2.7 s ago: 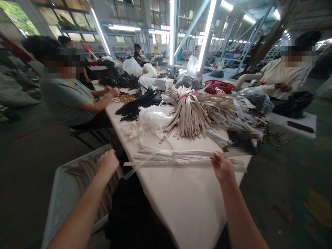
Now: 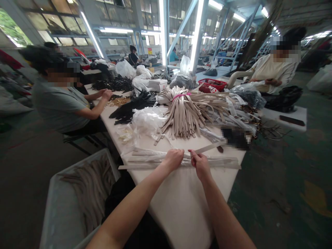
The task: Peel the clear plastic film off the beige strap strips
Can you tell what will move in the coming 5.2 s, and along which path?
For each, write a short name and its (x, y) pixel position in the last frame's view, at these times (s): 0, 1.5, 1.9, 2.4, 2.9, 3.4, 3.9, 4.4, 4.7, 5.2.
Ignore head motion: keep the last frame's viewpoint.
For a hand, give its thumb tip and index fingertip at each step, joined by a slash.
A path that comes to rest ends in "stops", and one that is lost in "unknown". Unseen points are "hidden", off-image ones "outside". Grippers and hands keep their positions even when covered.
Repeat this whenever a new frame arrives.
beige strap strip: (177, 156) (185, 157) (194, 156) (232, 158) (221, 159) (197, 160) (193, 159) (191, 159) (187, 159) (187, 158)
clear plastic film sleeve: (153, 155) (156, 155) (155, 155) (185, 155) (181, 157) (175, 160) (165, 159) (161, 160) (161, 160) (165, 158)
left hand: (180, 156)/(181, 155) (183, 156)/(184, 155) (186, 156)/(186, 154) (180, 154)/(183, 152) (141, 156)/(145, 155) (134, 163)/(141, 160) (126, 164)/(133, 160) (117, 165)/(121, 161) (160, 162)/(160, 150) (187, 159)/(188, 159)
right hand: (196, 151)/(194, 151) (196, 152)/(194, 153) (190, 155)/(189, 153) (229, 155)/(230, 153) (227, 156)/(229, 155) (211, 158)/(215, 160) (197, 159)/(192, 158) (203, 161)/(194, 157) (202, 162)/(194, 157) (209, 159)/(201, 153)

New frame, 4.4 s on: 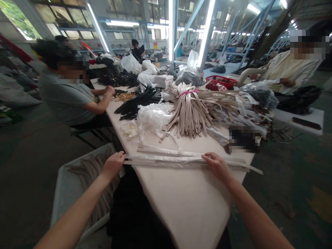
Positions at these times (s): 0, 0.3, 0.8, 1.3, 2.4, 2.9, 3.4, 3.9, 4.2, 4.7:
beige strap strip: (197, 158) (193, 159) (193, 157) (187, 160) (179, 160) (175, 159) (175, 160) (175, 160) (175, 160) (180, 160)
clear plastic film sleeve: (166, 158) (167, 158) (171, 157) (170, 160) (169, 160) (168, 160) (168, 160) (169, 160) (170, 160) (175, 160)
left hand: (122, 161)/(126, 157) (166, 161)/(166, 149) (193, 158)/(194, 159) (192, 159)/(193, 160) (191, 158)/(192, 159) (190, 159)/(192, 159) (190, 158)/(192, 158) (191, 160)/(193, 159) (193, 160)/(194, 158) (193, 161)/(196, 158)
right hand: (210, 162)/(201, 157) (209, 162)/(200, 157) (216, 160)/(208, 153) (216, 160)/(213, 158) (207, 156)/(202, 154) (203, 156)/(197, 148) (205, 156)/(199, 146) (207, 157)/(201, 149) (197, 156)/(194, 153) (213, 153)/(211, 152)

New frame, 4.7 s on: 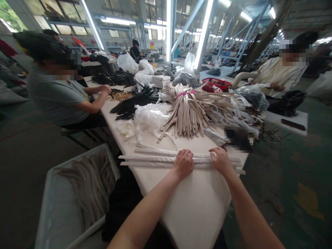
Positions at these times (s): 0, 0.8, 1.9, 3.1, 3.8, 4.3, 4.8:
beige strap strip: hidden hidden (197, 121) (192, 132) stops
left hand: (192, 161)/(194, 158) (185, 153)/(188, 149) (186, 150)/(185, 153) (185, 148)/(186, 151) stops
right hand: (211, 153)/(209, 152) (188, 152)/(189, 156) (196, 134)/(198, 134) (187, 148)/(188, 153) (191, 148)/(187, 150) stops

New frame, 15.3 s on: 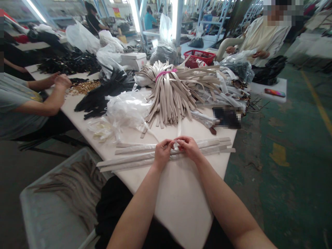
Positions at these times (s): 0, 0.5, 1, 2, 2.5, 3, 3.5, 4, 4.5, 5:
left hand: (174, 143)/(175, 145) (174, 143)/(175, 146) (174, 143)/(175, 145) (174, 143)/(174, 146) (175, 143)/(174, 145) (173, 144)/(173, 140) (177, 146)/(179, 140) stops
right hand: (178, 142)/(175, 141) (177, 141)/(175, 141) (177, 142)/(175, 142) (177, 143)/(175, 141) (177, 143)/(176, 143) (176, 144)/(178, 145) (178, 142)/(179, 145) (182, 140)/(178, 140) (181, 138)/(181, 132) (179, 138)/(180, 132)

